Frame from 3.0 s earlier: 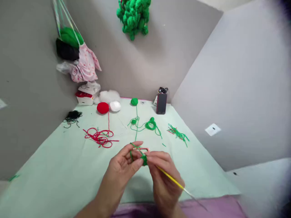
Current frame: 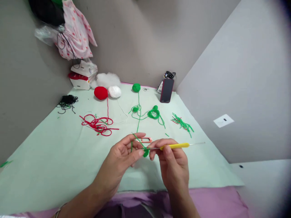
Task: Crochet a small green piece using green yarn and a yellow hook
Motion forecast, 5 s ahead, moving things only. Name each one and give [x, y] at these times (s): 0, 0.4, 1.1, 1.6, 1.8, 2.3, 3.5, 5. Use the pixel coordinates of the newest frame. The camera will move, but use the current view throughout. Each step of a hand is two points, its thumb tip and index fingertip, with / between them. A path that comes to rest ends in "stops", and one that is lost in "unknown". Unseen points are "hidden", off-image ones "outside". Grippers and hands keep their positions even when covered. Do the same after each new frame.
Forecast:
yellow-handled crochet hook: [176, 146] [174, 149] [176, 153] [181, 158] [175, 182] [177, 158] [181, 162] [183, 154]
left hand: [146, 147]/[145, 136] [150, 149]/[145, 132] [151, 151]/[148, 137] [145, 150]/[144, 136] [148, 154]/[145, 139] [150, 149]/[146, 134] [146, 150]/[147, 143] [149, 148]/[147, 135]
right hand: [166, 144]/[157, 147] [163, 147]/[155, 149] [161, 149]/[154, 149] [166, 153]/[157, 154] [156, 166]/[147, 160] [160, 153]/[152, 153] [163, 156]/[154, 154] [168, 151]/[158, 151]

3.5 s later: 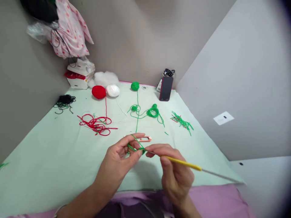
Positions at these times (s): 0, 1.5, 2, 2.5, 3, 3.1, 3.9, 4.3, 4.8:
yellow-handled crochet hook: [180, 162] [182, 153] [183, 152] [174, 151] [171, 141] [174, 148] [180, 150] [184, 177] [163, 190]
left hand: [144, 149]/[145, 143] [147, 147]/[145, 134] [145, 142]/[146, 135] [148, 146]/[145, 132] [147, 149]/[147, 136] [149, 151]/[148, 138] [147, 149]/[146, 138] [144, 152]/[144, 137] [149, 149]/[149, 137]
right hand: [162, 156]/[152, 154] [167, 150]/[156, 151] [165, 147]/[158, 145] [158, 147]/[153, 147] [166, 140]/[159, 145] [163, 146]/[156, 149] [168, 148]/[158, 150] [162, 165]/[152, 161] [150, 163]/[143, 158]

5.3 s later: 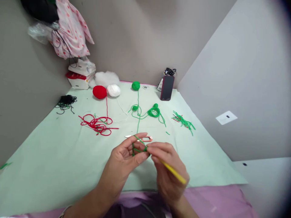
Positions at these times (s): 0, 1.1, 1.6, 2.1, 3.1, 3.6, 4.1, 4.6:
yellow-handled crochet hook: [172, 171] [183, 159] [180, 158] [183, 167] [186, 156] [178, 147] [176, 181] [176, 162]
left hand: [150, 149]/[147, 135] [147, 144]/[145, 139] [151, 148]/[143, 130] [147, 148]/[141, 130] [145, 142]/[147, 136] [149, 148]/[149, 138] [147, 148]/[145, 136] [150, 150]/[149, 138]
right hand: [151, 155]/[144, 150] [167, 151]/[158, 150] [166, 152]/[158, 151] [164, 159]/[154, 156] [167, 149]/[159, 147] [169, 145]/[158, 147] [156, 164]/[147, 157] [159, 153]/[150, 152]

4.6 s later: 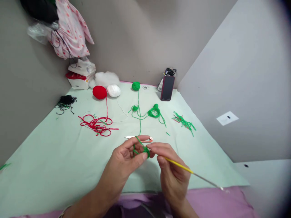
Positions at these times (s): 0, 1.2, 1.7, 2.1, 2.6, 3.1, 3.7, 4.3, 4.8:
yellow-handled crochet hook: [177, 164] [182, 155] [185, 165] [165, 185] [164, 181] [176, 156] [178, 148] [184, 176] [185, 172]
right hand: [159, 155]/[150, 153] [168, 152]/[158, 151] [165, 159]/[156, 156] [154, 161]/[146, 155] [152, 159]/[146, 151] [160, 152]/[153, 150] [170, 147]/[160, 149] [164, 164]/[156, 159] [165, 164]/[157, 159]

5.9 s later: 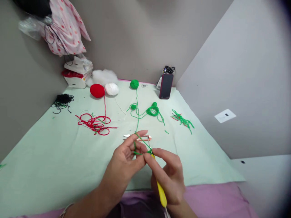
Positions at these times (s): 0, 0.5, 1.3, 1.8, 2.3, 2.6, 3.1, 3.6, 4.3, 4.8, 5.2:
yellow-handled crochet hook: [161, 190] [179, 155] [176, 154] [179, 161] [178, 167] [180, 178] [175, 177] [176, 152] [186, 165] [159, 189] [179, 152]
small green crochet piece: [150, 153] [143, 149] [147, 152] [143, 150] [144, 151] [141, 149] [145, 151] [147, 153] [145, 153] [147, 152] [145, 151]
left hand: [153, 153]/[148, 134] [145, 147]/[142, 131] [149, 150]/[149, 139] [148, 147]/[145, 133] [149, 148]/[142, 132] [147, 147]/[139, 132] [148, 148]/[138, 129] [150, 148]/[137, 128] [147, 147]/[140, 128] [150, 150]/[142, 131] [147, 145]/[142, 129]
right hand: [151, 160]/[142, 156] [167, 151]/[159, 150] [161, 150]/[153, 150] [160, 153]/[153, 151] [159, 158]/[152, 157] [162, 165]/[153, 159] [157, 161]/[148, 156] [165, 149]/[157, 150] [168, 158]/[157, 157] [148, 164]/[142, 158] [170, 151]/[162, 151]

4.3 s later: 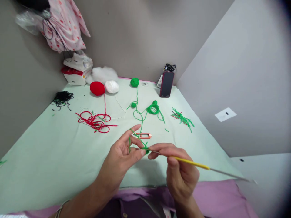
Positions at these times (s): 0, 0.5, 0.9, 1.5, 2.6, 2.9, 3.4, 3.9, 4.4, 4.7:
yellow-handled crochet hook: [188, 162] [160, 185] [181, 150] [163, 180] [184, 167] [159, 188] [177, 152] [175, 141] [178, 150] [161, 184]
left hand: [148, 144]/[140, 126] [152, 147]/[143, 129] [148, 143]/[143, 127] [155, 146]/[150, 133] [148, 148]/[146, 134] [151, 148]/[147, 131] [151, 149]/[150, 136] [153, 155]/[155, 138] [150, 145]/[148, 135] [154, 147]/[150, 131]
right hand: [169, 155]/[158, 154] [149, 161]/[143, 155] [171, 148]/[163, 148] [152, 156]/[146, 150] [165, 158]/[156, 155] [151, 159]/[141, 155] [162, 148]/[155, 148] [171, 139]/[164, 144] [163, 147]/[156, 145] [149, 155]/[147, 150]

